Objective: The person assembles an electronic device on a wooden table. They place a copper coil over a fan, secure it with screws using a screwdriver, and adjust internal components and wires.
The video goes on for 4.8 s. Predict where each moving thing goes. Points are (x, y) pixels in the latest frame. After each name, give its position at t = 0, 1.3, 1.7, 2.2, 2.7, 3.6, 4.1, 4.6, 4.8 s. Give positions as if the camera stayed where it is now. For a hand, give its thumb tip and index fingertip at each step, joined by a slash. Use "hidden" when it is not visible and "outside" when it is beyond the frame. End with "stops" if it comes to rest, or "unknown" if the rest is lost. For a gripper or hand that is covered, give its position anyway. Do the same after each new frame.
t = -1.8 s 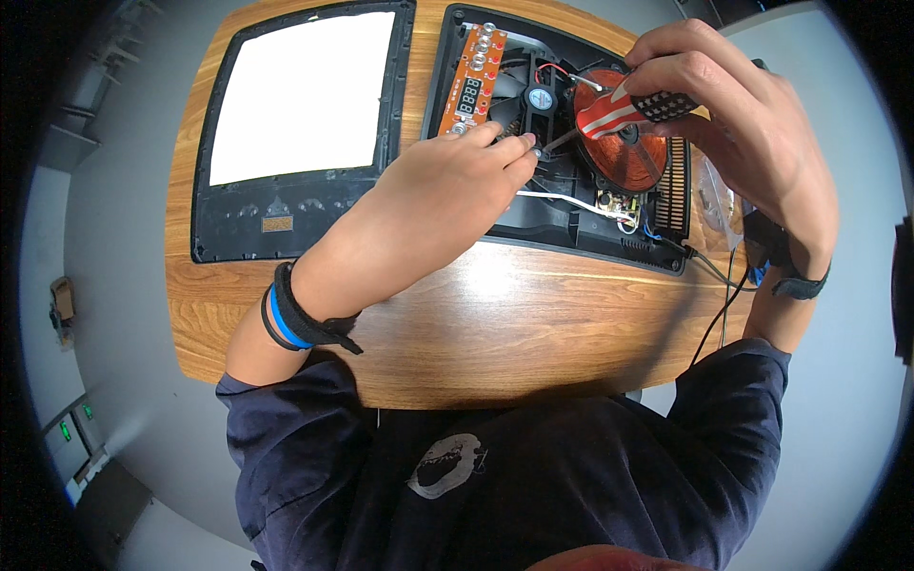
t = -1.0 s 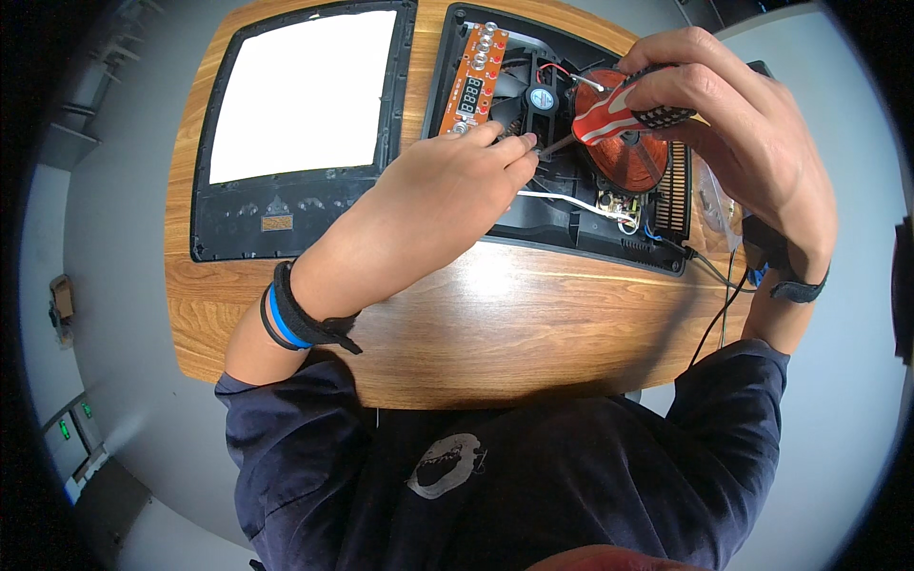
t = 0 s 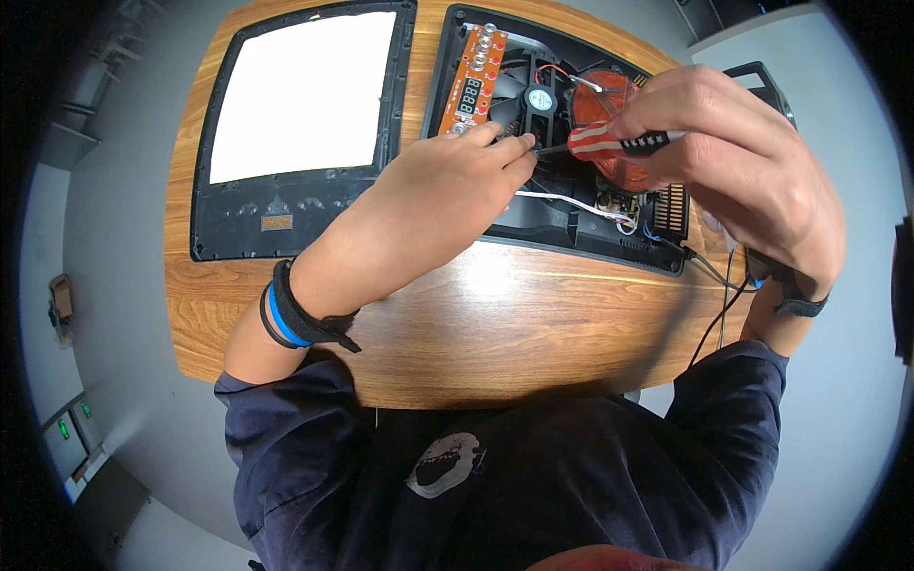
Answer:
screwdriver with stars-and-stripes handle: (611, 140) (660, 90) (739, 161) (693, 198) (687, 208) stops
left hand: (495, 198)/(527, 153) (485, 200)/(530, 153) (486, 210)/(538, 155) (494, 209)/(536, 149) (531, 178)/(513, 157) (546, 176)/(512, 168) (548, 176)/(534, 162) (572, 185)/(604, 148) (596, 181)/(641, 130)
right hand: (666, 193)/(660, 168) (723, 116)/(719, 67) (747, 181)/(766, 176) (682, 210)/(693, 188) (709, 189)/(714, 173) (712, 204)/(710, 194) (708, 210)/(712, 205) stops

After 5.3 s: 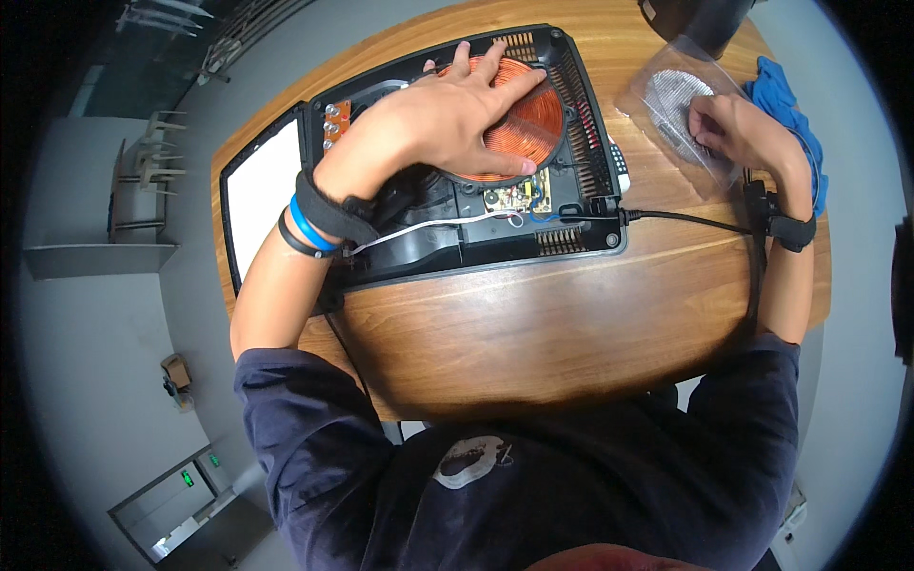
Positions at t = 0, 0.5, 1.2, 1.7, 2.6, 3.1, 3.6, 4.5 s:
round copper induction coil: (490, 116) (489, 116) (487, 128) (482, 135) (480, 131) (480, 124) (491, 136) (494, 135)
left hand: (516, 170)/(537, 70) (499, 177)/(542, 71) (488, 188)/(552, 94) (480, 204)/(542, 91) (424, 212)/(423, 139) (423, 206)/(424, 139) (419, 209)/(433, 145) (426, 211)/(438, 142)
right hand: (702, 135)/(703, 129) (703, 138)/(704, 131) (698, 133)/(698, 127) (702, 130)/(704, 117) (550, 174)/(496, 81) (566, 178)/(498, 82) (574, 198)/(519, 99) (575, 195)/(532, 98)

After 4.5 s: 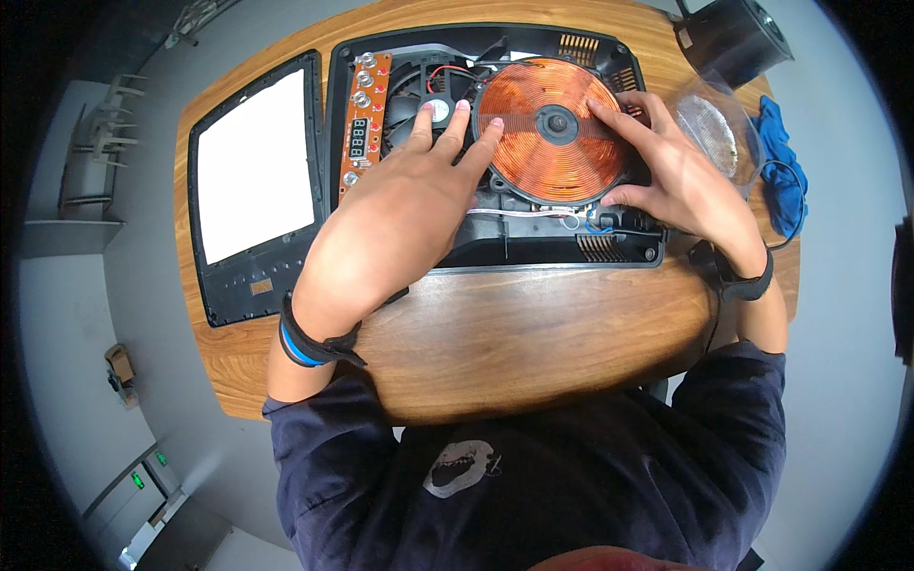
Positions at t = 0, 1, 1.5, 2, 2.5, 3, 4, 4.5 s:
left hand: (464, 194)/(494, 120) (457, 197)/(485, 112) (456, 198)/(495, 125) (455, 203)/(495, 133) (462, 202)/(493, 133) (464, 202)/(492, 136) (466, 188)/(511, 102) (465, 187)/(511, 108)
right hand: (612, 198)/(594, 98) (621, 176)/(588, 113) (629, 197)/(604, 122) (624, 203)/(606, 134) (624, 199)/(609, 134) (631, 185)/(599, 121) (623, 172)/(585, 107) (617, 185)/(581, 106)

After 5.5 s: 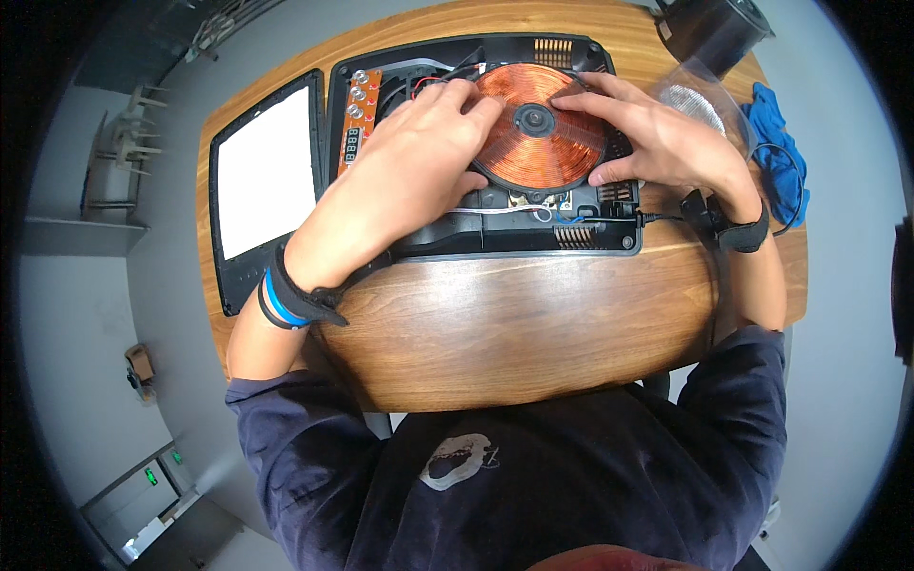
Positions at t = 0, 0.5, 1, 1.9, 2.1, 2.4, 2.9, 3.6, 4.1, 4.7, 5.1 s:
round copper induction coil: (534, 120) (536, 120) (541, 111) (539, 101) (543, 105) (548, 112) stops
left hand: (475, 172)/(501, 101) (470, 171)/(493, 88) (490, 174)/(492, 95) (520, 178)/(495, 117) (517, 181)/(494, 126) (510, 187)/(494, 141) (509, 184)/(500, 124) (499, 184)/(494, 112) (487, 179)/(488, 111) (493, 191)/(494, 117) (477, 188)/(487, 126)
right hand: (595, 176)/(560, 95) (602, 165)/(556, 81) (621, 143)/(552, 73) (610, 101)/(517, 68) (615, 102)/(522, 69) (612, 111)/(532, 73) (590, 104)/(537, 68) (570, 105)/(532, 66) (576, 119)/(525, 69) (609, 173)/(538, 77) (600, 170)/(536, 75)

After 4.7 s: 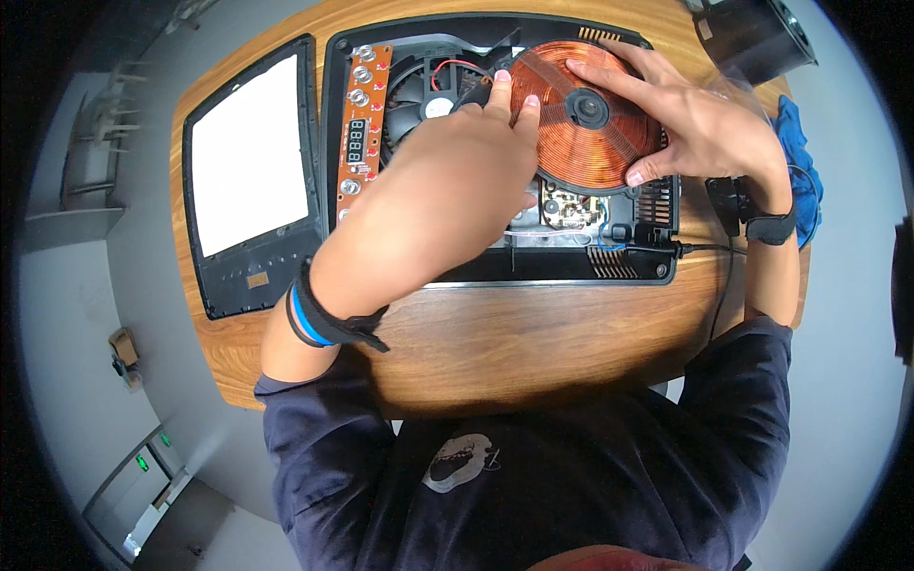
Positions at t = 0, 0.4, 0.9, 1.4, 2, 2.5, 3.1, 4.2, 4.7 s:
left hand: (518, 193)/(526, 108) (502, 190)/(518, 118) (502, 210)/(521, 127) (501, 204)/(528, 137) (502, 185)/(528, 132) (503, 199)/(537, 130) (525, 254)/(547, 189) (520, 233)/(530, 161) (555, 247)/(563, 186)
right hand: (638, 178)/(578, 66) (634, 177)/(580, 65) (648, 179)/(587, 92) (636, 187)/(572, 102) (645, 173)/(592, 79) (641, 160)/(597, 81) (640, 166)/(598, 82) (597, 143)/(556, 37) (598, 97)/(563, 35)

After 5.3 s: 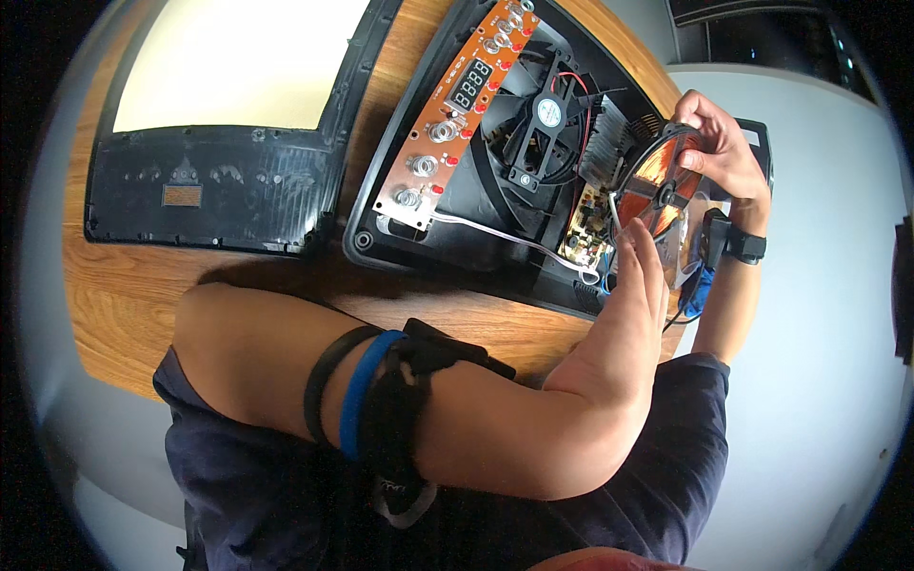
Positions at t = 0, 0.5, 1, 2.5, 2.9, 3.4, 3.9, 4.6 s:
round copper induction coil: (663, 188) (640, 185) (637, 186) (636, 185) (636, 186) (636, 188) (634, 179) (630, 172)
left hand: (556, 324)/(648, 271) (559, 323)/(645, 269) (542, 315)/(637, 263) (542, 317)/(604, 270) (530, 316)/(599, 268) (509, 326)/(581, 292) (520, 321)/(586, 285) (571, 274)/(610, 219)
right hand: (675, 165)/(671, 126) (636, 151)/(626, 117) (624, 152)/(621, 116) (629, 169)/(620, 114) (622, 168)/(612, 115) (625, 148)/(619, 112) (620, 119)/(619, 100) (639, 148)/(637, 109)

